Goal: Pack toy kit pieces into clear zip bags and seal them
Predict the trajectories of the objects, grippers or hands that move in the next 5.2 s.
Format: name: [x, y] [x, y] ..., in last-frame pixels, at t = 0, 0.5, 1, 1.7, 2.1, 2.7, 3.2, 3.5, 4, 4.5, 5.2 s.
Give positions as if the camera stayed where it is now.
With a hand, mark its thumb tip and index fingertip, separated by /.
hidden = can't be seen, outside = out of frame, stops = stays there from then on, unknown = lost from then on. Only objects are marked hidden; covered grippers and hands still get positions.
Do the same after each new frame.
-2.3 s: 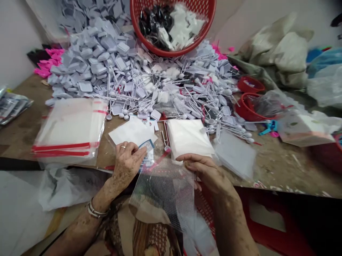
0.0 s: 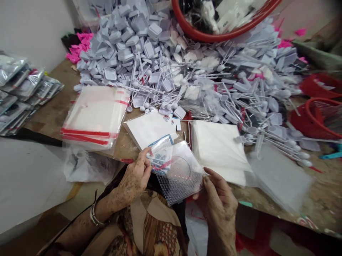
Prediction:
clear plastic mesh sheet: [179, 173] [177, 173] [175, 169] [172, 164] [171, 164] [170, 166] [167, 166] [166, 167] [166, 165] [164, 153] [161, 148]
left hand: [148, 165]/[151, 149] [147, 126]/[144, 115] [148, 126]/[146, 116] [145, 124]/[146, 114] [162, 146]/[162, 141] [171, 140]/[170, 140] [173, 135]/[177, 131] [175, 134]/[178, 137] [181, 142]/[187, 145] [135, 145]/[136, 135] [145, 139]/[146, 136]

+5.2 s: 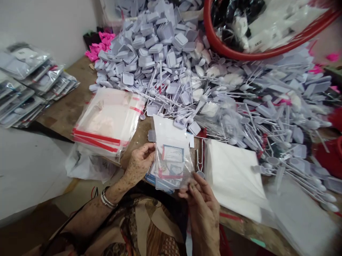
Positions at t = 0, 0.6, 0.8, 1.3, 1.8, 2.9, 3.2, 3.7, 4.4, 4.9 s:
clear plastic mesh sheet: [173, 166] [173, 165] [172, 166] [167, 160] [174, 161] [175, 158] [176, 153] [178, 149] hidden hidden
left hand: [157, 153]/[158, 150] [160, 153]/[161, 147] [161, 153]/[161, 151] [148, 138]/[145, 131] [171, 175]/[170, 156] [170, 179]/[181, 170] [171, 172]/[181, 163] [173, 162]/[178, 149] [171, 160]/[175, 153] [173, 163]/[177, 163]
right hand: [190, 184]/[194, 174] [190, 180]/[192, 170] [187, 179]/[189, 170] [189, 175]/[190, 167] [196, 172]/[196, 163] [181, 181]/[174, 175] [181, 179]/[176, 178] [180, 182]/[173, 181] [223, 166]/[213, 156] [183, 99]/[180, 98]

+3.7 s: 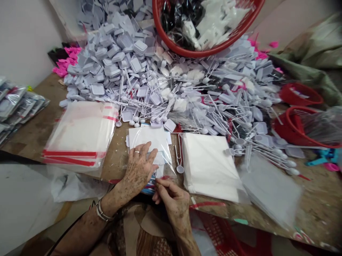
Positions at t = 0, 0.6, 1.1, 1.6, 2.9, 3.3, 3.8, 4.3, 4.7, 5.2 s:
clear zip bag with white card: [150, 149] [150, 149] [151, 149] [150, 149] [155, 150] stops
small lavender toy tray: hidden hidden hidden [186, 180] [162, 148] [160, 145] [157, 139] [156, 134] stops
left hand: [154, 163]/[155, 150] [150, 162]/[153, 154] [153, 164]/[157, 163] [153, 161]/[158, 163] unknown
right hand: [157, 182]/[154, 182] [188, 158]/[181, 151] [153, 101]/[150, 101] [186, 169]/[180, 164] [161, 176]/[155, 161] [158, 170]/[154, 155] [154, 165]/[148, 151] [150, 162]/[147, 150] [153, 156]/[153, 143] [154, 155]/[159, 143]

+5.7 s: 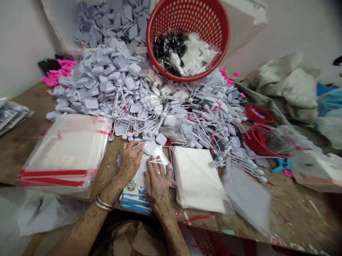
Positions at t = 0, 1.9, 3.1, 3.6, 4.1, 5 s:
square lavender toy pan: hidden hidden [180, 163] [184, 171] [170, 189] [161, 179]
left hand: [141, 150]/[144, 145] [129, 148]/[133, 142] [110, 110]/[110, 105] [115, 108]/[110, 103] [101, 109]/[104, 108] [151, 167]/[158, 160]
right hand: [148, 172]/[146, 161] [202, 123]/[202, 117] [180, 169]/[179, 156] [183, 179]/[186, 162] [165, 193]/[165, 177] [158, 183]/[161, 168]

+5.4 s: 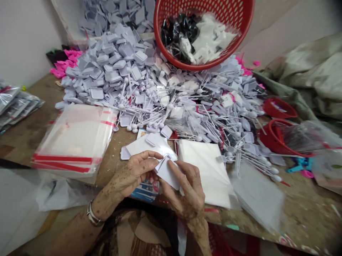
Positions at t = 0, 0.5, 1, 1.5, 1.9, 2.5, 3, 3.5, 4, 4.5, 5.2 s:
clear zip bag with white card: [150, 149] [150, 149] [150, 149] [153, 157] [154, 158] [151, 157] [152, 160] [152, 161] [150, 159] [150, 158] [150, 156]
square lavender toy pan: [169, 173] [169, 180] [168, 185] [196, 199] [173, 194] [170, 184] [177, 199] [175, 197] [177, 193] [174, 193] [162, 172]
lavender toy grill insert: [160, 164] [159, 171] [160, 173] [186, 189] [181, 188] [175, 187] [170, 186] [166, 189] hidden hidden hidden
left hand: [160, 162]/[162, 159] [160, 171]/[165, 162] [165, 177]/[168, 170] [164, 180]/[164, 164] [161, 169]/[161, 170] [157, 168]/[157, 169] [169, 195]/[171, 187] [157, 182]/[161, 182] [159, 187]/[160, 169] [162, 172]/[161, 174] [156, 148]/[160, 139]
right hand: [166, 177]/[169, 162] [166, 184]/[168, 167] [165, 191]/[168, 175] [189, 199]/[196, 185] [167, 194]/[173, 180] [163, 183]/[180, 173] [167, 199]/[185, 187] [167, 199]/[177, 181] [170, 191]/[180, 177] [168, 194]/[176, 177] [155, 172]/[175, 157]

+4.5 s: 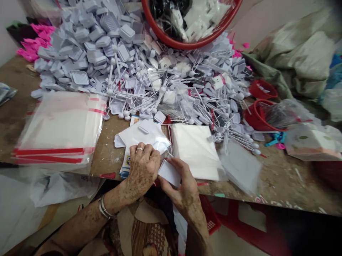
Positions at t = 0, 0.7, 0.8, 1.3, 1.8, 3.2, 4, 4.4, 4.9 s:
square lavender toy pan: [169, 173] [158, 155] [159, 151] [157, 147] [155, 144] [152, 141] [154, 137] [152, 134] [155, 133]
left hand: [157, 155]/[157, 157] [150, 133]/[154, 124] [150, 133]/[154, 125] [154, 147]/[153, 128] [152, 149]/[153, 128] [149, 146]/[153, 125] [150, 145]/[152, 125] [141, 133]/[149, 122] [149, 137]/[153, 123]
right hand: [164, 174]/[171, 158] [150, 157]/[169, 140] [151, 152]/[173, 137] [152, 153]/[168, 136] [157, 153]/[166, 139] [155, 150]/[162, 136] [155, 147]/[167, 136] [155, 144]/[164, 136] [160, 145]/[159, 142]

